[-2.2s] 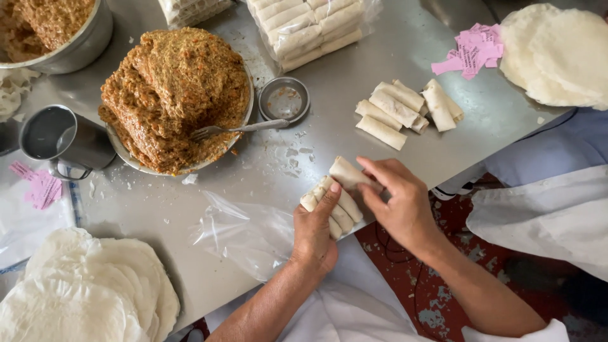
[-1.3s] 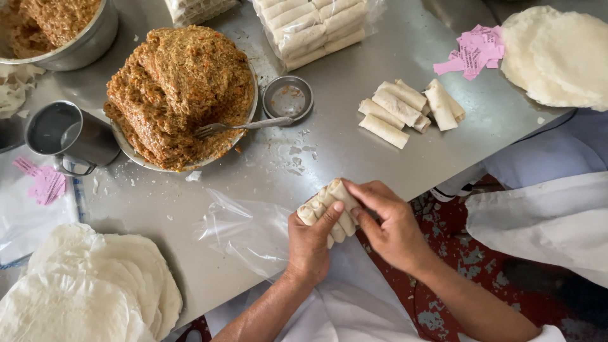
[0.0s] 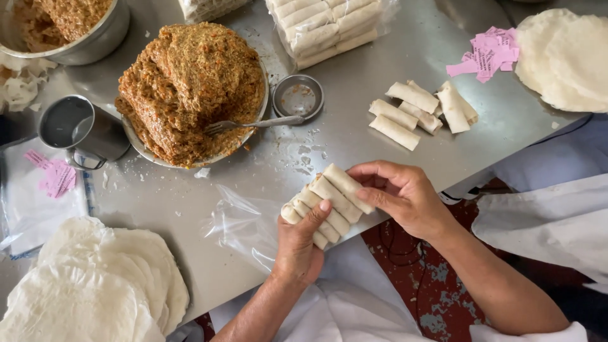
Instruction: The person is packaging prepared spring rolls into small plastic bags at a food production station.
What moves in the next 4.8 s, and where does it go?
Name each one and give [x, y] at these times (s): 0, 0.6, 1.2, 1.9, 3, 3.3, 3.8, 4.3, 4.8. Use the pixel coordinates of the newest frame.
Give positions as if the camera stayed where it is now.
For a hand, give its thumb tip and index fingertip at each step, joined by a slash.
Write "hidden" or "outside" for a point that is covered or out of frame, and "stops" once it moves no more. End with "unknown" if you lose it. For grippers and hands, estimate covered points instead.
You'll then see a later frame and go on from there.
clear plastic bag: [245, 226] [245, 226] [245, 226] [263, 236] [259, 253] [259, 249] [260, 224] [281, 203] [286, 200]
bunch of spring rolls: [318, 213] [301, 219] [325, 218] [334, 281] [303, 266] [284, 251] [282, 245] [287, 225] [285, 205]
spring roll: [349, 188] [322, 192] [350, 192] [335, 254] [318, 251] [311, 242] [299, 229] [308, 208] [306, 198]
left hand: [327, 204]/[327, 188] [311, 191]/[308, 209] [308, 259]/[272, 195] [282, 275]/[296, 271] [308, 285]/[300, 284] [313, 265]/[315, 258] [330, 264]/[337, 267] [330, 264]/[344, 271] [314, 249]/[325, 248]
right hand: [357, 195]/[347, 173] [329, 212]/[329, 171] [334, 252]/[348, 181] [353, 304]/[326, 245] [308, 291]/[316, 239] [298, 292]/[299, 263] [313, 260]/[301, 231] [323, 206]/[334, 243] [305, 221]/[296, 197]

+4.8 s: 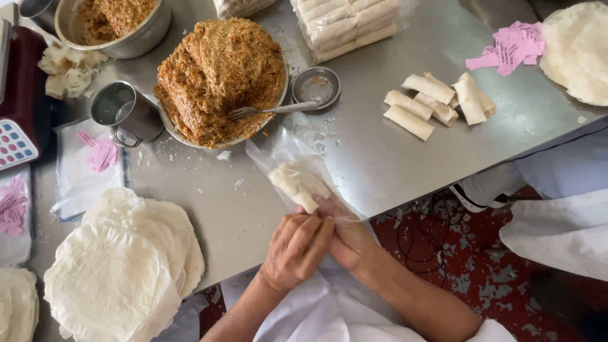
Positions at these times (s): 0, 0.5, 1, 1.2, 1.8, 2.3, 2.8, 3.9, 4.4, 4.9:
clear plastic bag: [299, 181] [310, 202] [296, 234] [294, 229] [303, 233] [300, 236] [286, 231] [270, 233] [250, 235] [174, 209]
bunch of spring rolls: [297, 185] [292, 182] [273, 220] [276, 220] [282, 234] [279, 239] [258, 215] [251, 235] [229, 244] [140, 235]
spring roll: [318, 179] [316, 167] [292, 200] [291, 199] [296, 211] [292, 217] [269, 192] [268, 211] [261, 211] [325, 183]
spring roll: hidden hidden hidden hidden hidden hidden hidden [260, 223] [253, 222] [321, 196]
left hand: [321, 222]/[331, 222] [327, 255]/[331, 248] [255, 218]/[272, 203] [260, 226]/[270, 208] [287, 257]/[290, 221] [283, 241]/[286, 210] [222, 205]/[267, 180] [232, 234]/[262, 195] [203, 230]/[233, 198] [100, 237]/[119, 201]
right hand: [315, 200]/[309, 179] [307, 206]/[321, 160] [281, 244]/[297, 188] [283, 241]/[286, 185] [299, 260]/[288, 202] [298, 259]/[288, 207] [282, 269]/[293, 202] [280, 243]/[284, 210] [273, 233]/[278, 208] [340, 200]/[341, 177]

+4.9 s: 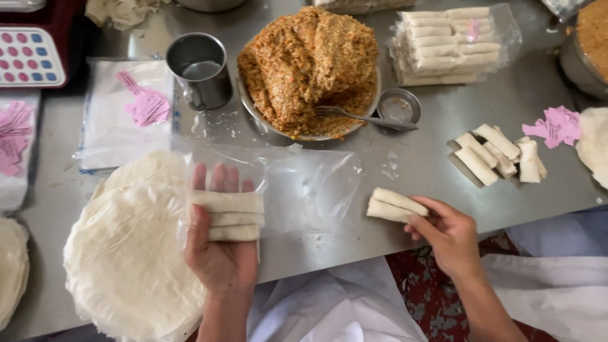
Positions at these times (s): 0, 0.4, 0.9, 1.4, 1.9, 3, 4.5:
clear plastic bag: [268, 195] [322, 215] [378, 262] [385, 262] [384, 261] [248, 224] [278, 215]
bunch of spring rolls: [228, 216] [291, 223] [340, 258] [349, 257] [348, 254] [205, 240] [250, 227]
spring roll: [390, 213] [397, 208] [397, 208] [397, 208] [397, 208] [397, 208] [449, 120]
left hand: [197, 209]/[202, 170] [271, 210]/[279, 175] [348, 245]/[353, 214] [352, 242]/[350, 238] [347, 240]/[351, 213] [176, 227]/[190, 189] [230, 207]/[238, 183]
right hand: [413, 222]/[413, 199] [417, 251]/[399, 239] [382, 271]/[347, 217] [396, 261]/[348, 217] [404, 271]/[357, 222] [339, 212]/[338, 191] [462, 128]/[465, 116]

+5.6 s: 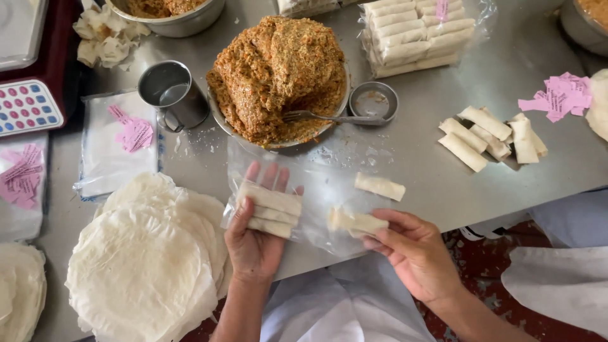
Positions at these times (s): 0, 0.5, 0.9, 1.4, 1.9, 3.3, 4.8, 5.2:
clear plastic bag: [299, 204] [314, 210] [335, 220] [345, 236] [342, 234] [329, 228] [350, 246] [350, 240]
bunch of spring rolls: [269, 210] [287, 219] [298, 231] [319, 238] [314, 232] [295, 230] [323, 248] [322, 246]
spring roll: [380, 186] [380, 186] [380, 186] [380, 186] [380, 186] [356, 221] [372, 224] [376, 221]
spring roll: [357, 222] [348, 209] [346, 227] [332, 218] [328, 214] [300, 209] [334, 233] [330, 231]
left hand: [246, 200]/[256, 164] [276, 213]/[279, 177] [280, 220]/[292, 184] [305, 231]/[317, 196] [295, 223]/[312, 193] [272, 227]/[285, 192] [292, 256]/[316, 201] [285, 254]/[314, 197]
right hand: [381, 236]/[375, 213] [372, 233]/[372, 214] [378, 238]/[371, 218] [366, 236]/[360, 219] [359, 253]/[370, 198] [380, 242]/[370, 218] [393, 243]/[392, 226] [403, 245]/[401, 224]

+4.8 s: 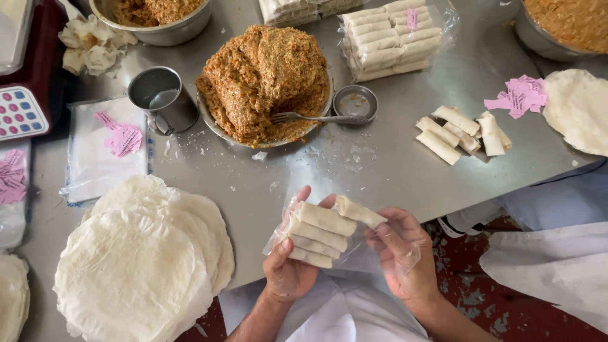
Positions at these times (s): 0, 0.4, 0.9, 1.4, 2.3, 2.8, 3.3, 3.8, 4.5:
clear plastic bag: [340, 233] [340, 227] [341, 231] [345, 229] [350, 229] [354, 224] [352, 230] [358, 225] [352, 230]
bunch of spring rolls: [315, 235] [314, 232] [313, 234] [318, 232] [321, 235] [321, 235] [321, 235] [332, 225] [325, 225]
spring roll: [360, 213] [364, 211] [354, 211] [355, 212] hidden hidden hidden [342, 194] [334, 198]
spring roll: [325, 219] [322, 216] [320, 218] [325, 217] hidden hidden hidden [340, 209] [329, 211]
left hand: [287, 240]/[307, 191] [281, 238]/[305, 186] [284, 240]/[304, 191] [297, 232]/[312, 193] [377, 203]/[379, 206] [382, 201]/[385, 201] [395, 209]/[398, 208] [326, 205]/[328, 189] [322, 274]/[329, 286]
right hand: [380, 229]/[378, 214] [389, 231]/[387, 212] [375, 230]/[372, 209] [374, 229]/[373, 212] [374, 236]/[363, 222] [374, 234]/[366, 221] [365, 236]/[360, 235] [365, 246]/[351, 226] [353, 242]/[339, 233]

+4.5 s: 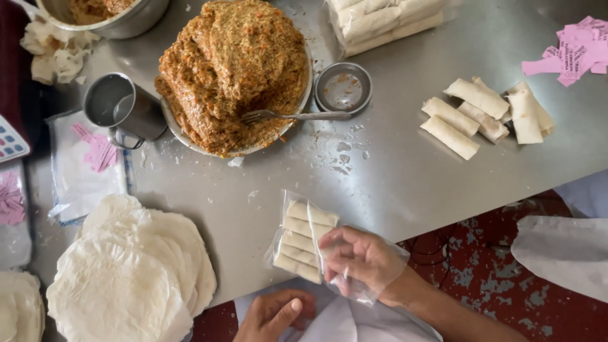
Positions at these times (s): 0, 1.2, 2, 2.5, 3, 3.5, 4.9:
clear plastic bag: [333, 252] [323, 250] [269, 225] [271, 236] [267, 240] [252, 212] [340, 246]
bunch of spring rolls: [302, 247] [294, 240] [231, 222] [232, 228] [231, 235] [220, 213] [311, 234]
spring roll: [313, 214] [312, 214] [232, 193] [235, 200] [238, 205] [225, 183] hidden
spring roll: [307, 230] [305, 230] [228, 211] [230, 217] [232, 223] [221, 202] hidden
spring roll: [449, 138] [449, 138] [449, 138] [421, 108] [397, 165] [371, 226] [318, 201]
left hand: [301, 299]/[313, 305] [289, 242]/[303, 209] [200, 230]/[222, 181] [197, 234]/[223, 194] [195, 237]/[228, 198] [175, 228]/[210, 176] [298, 228]/[289, 198]
right hand: [332, 268]/[319, 254] [319, 270]/[314, 212] [432, 187]/[438, 164] [439, 116]/[439, 101] [358, 98]/[356, 105] [398, 232]/[388, 214] [349, 263]/[344, 216]

